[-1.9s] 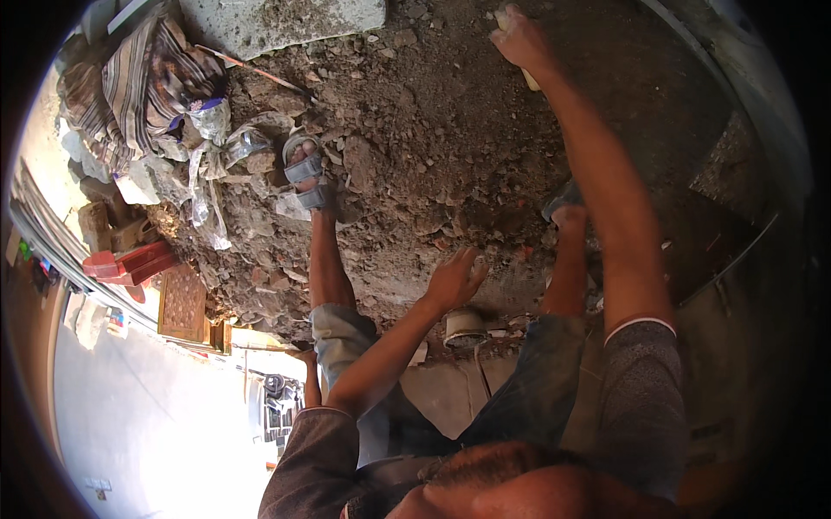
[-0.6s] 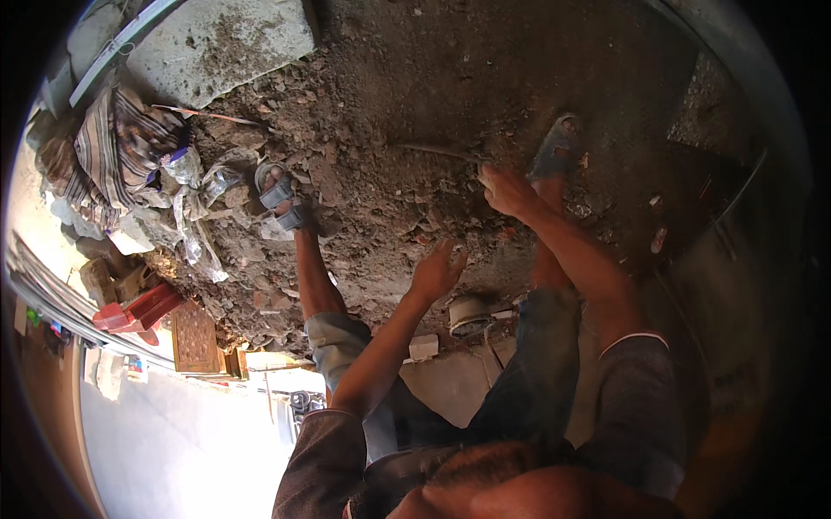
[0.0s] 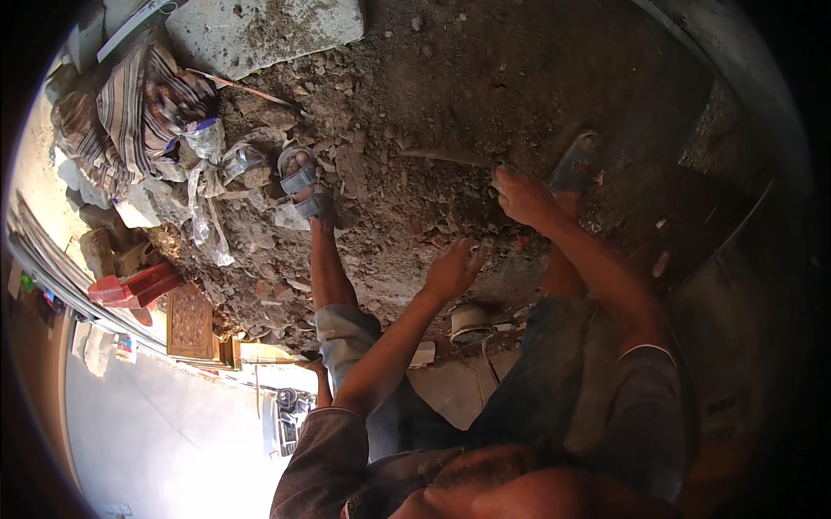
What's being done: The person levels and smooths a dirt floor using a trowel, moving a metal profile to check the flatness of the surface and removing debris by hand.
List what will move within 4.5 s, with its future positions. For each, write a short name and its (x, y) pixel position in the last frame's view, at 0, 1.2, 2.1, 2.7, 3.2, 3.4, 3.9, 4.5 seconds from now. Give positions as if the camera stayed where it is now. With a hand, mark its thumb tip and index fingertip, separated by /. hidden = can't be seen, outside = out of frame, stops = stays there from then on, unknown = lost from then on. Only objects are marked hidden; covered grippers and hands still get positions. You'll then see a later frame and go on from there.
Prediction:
pointed metal trowel with wooden handle: (474, 162) (506, 47) (485, 58) (479, 120) (509, 130) (513, 128) (478, 102) (461, 112)
right hand: (504, 193)/(502, 178) (484, 90)/(496, 76) (486, 110)/(492, 91) (494, 158)/(491, 132) (516, 169)/(521, 145) (523, 167)/(524, 140) (481, 146)/(487, 120) (462, 146)/(468, 134)

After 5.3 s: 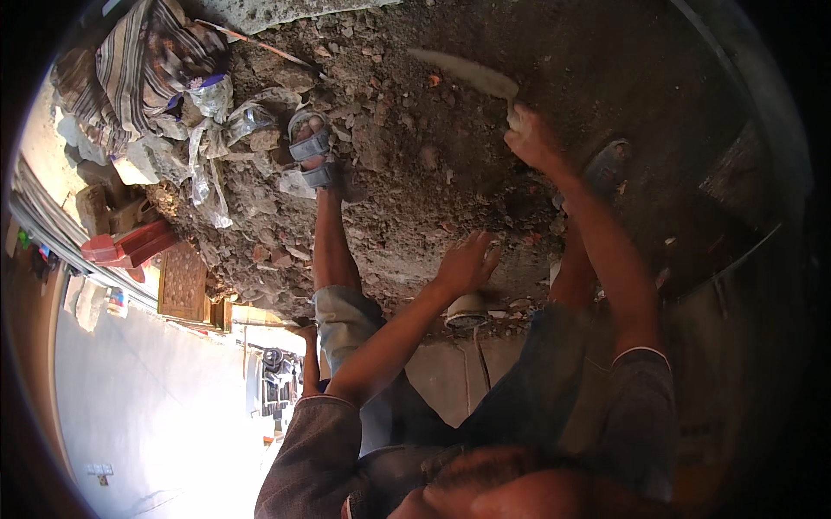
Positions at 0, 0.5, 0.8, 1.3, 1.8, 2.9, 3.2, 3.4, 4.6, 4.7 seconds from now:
pointed metal trowel with wooden handle: (503, 88) (504, 68) (484, 144) (479, 154) (530, 129) (590, 100) (529, 155) (513, 125) (489, 169) (488, 169)
right hand: (510, 131)/(510, 104) (503, 125)/(494, 113) (516, 171)/(508, 147) (504, 176)/(500, 153) (539, 166)/(542, 146) (552, 148)/(554, 134) (542, 189)/(543, 164) (514, 161)/(520, 138) (517, 208)/(513, 187) (515, 183)/(509, 159)

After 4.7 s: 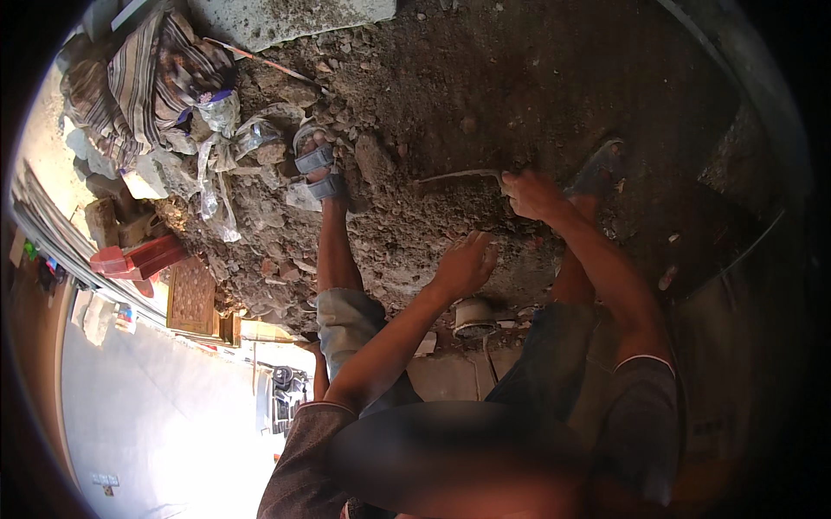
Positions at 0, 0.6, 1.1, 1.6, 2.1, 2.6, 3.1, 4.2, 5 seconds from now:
pointed metal trowel with wooden handle: (488, 174) (492, 56) (477, 89) (525, 50) (526, 117) (507, 137) (487, 194) (456, 236) (462, 253)
large brown lump of rubble: (373, 158) (373, 158) (373, 158) (373, 158) (373, 158) (373, 158) (373, 158) (377, 192) hidden
left hand: (491, 251)/(488, 235) (493, 260)/(489, 244) (496, 260)/(492, 242) (491, 256)/(490, 238) (494, 254)/(490, 236) (492, 261)/(487, 244) (489, 255)/(487, 238) (410, 204)/(402, 183) (394, 254)/(381, 241)
right hand: (514, 186)/(508, 164) (481, 99)/(487, 82) (483, 129)/(482, 109) (519, 97)/(528, 78) (531, 151)/(537, 123) (529, 169)/(524, 142) (515, 214)/(504, 191) (480, 260)/(472, 242) (488, 276)/(481, 258)

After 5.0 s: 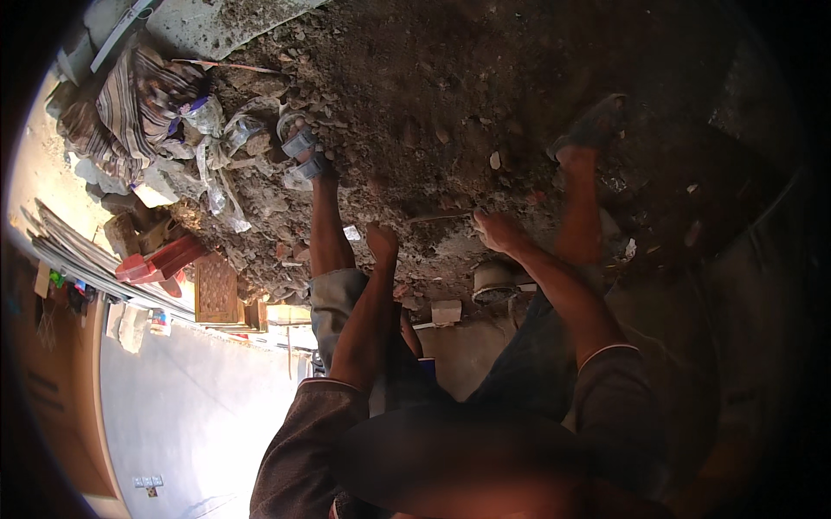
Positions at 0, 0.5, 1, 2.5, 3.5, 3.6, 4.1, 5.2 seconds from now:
pointed metal trowel with wooden handle: (458, 215) (505, 120) (466, 187) (474, 126) (547, 133) (552, 136) (537, 145) (490, 194)
left hand: (390, 224)/(377, 213) (464, 120)/(466, 107) (423, 203)/(429, 186) (426, 135)/(431, 109) (501, 136)/(515, 118) (508, 145)/(519, 128) (492, 153)/(500, 140) (442, 205)/(446, 195)
right hand: (488, 236)/(480, 218) (520, 145)/(523, 130) (490, 200)/(490, 194) (497, 147)/(496, 135) (565, 152)/(565, 135) (566, 152)/(567, 134) (557, 159)/(561, 149) (518, 198)/(514, 193)

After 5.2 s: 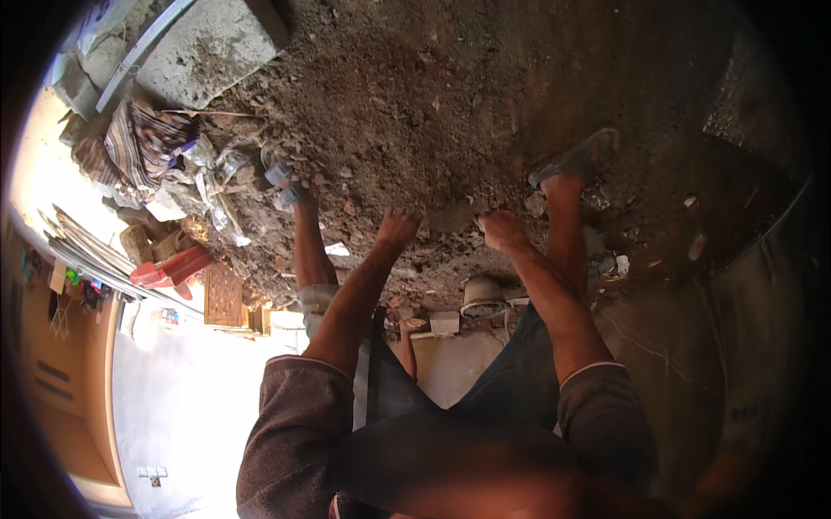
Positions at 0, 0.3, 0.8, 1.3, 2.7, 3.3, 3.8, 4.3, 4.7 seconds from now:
pointed metal trowel with wooden handle: (461, 217) (461, 198) (623, 348) hidden (635, 387) (570, 373) (637, 366) (589, 362) (590, 369)
left hand: (414, 227)/(419, 217) (385, 251)/(382, 235) (176, 257)/(180, 244) (209, 369)/(205, 329) unknown
right hand: (489, 221)/(486, 216) (471, 232)/(475, 210) (589, 368)/(605, 351) (540, 338)/(534, 331) (664, 386)/(653, 366) (564, 371)/(551, 377) (622, 376)/(604, 375) (573, 368)/(568, 365) (574, 374)/(568, 376)

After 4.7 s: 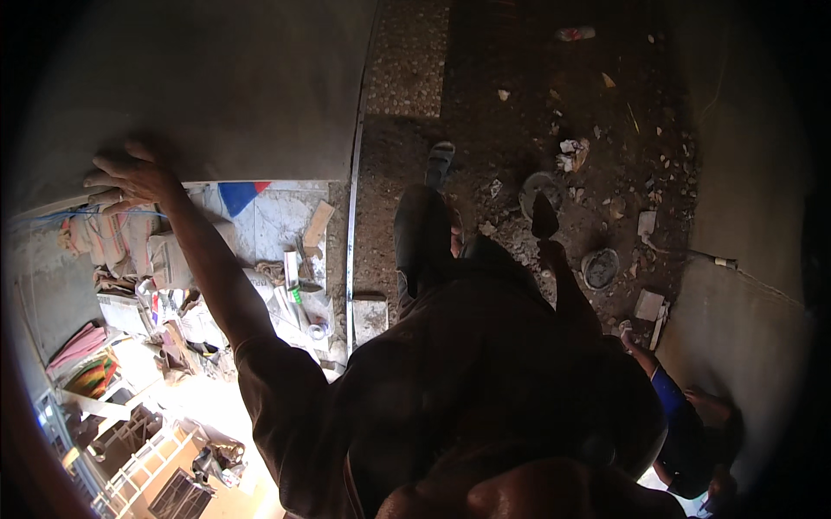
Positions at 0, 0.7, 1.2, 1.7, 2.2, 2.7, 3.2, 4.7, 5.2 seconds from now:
pointed metal trowel with wooden handle: (545, 227) (549, 221) (544, 229) (552, 233) (550, 223) (543, 204) (551, 223) (543, 161) (538, 40)
left hand: (131, 139)/(97, 158) (140, 133)/(107, 150) (139, 139)/(104, 152) (143, 134)/(109, 148) (145, 128)/(105, 145) unknown
right hand: (537, 243)/(539, 248) (542, 236)/(541, 243) (538, 247)/(535, 250) (546, 249)/(544, 256) (545, 243)/(543, 242) (546, 207)/(542, 218) (546, 239)/(547, 243) (540, 169)/(542, 183) (538, 49)/(543, 54)

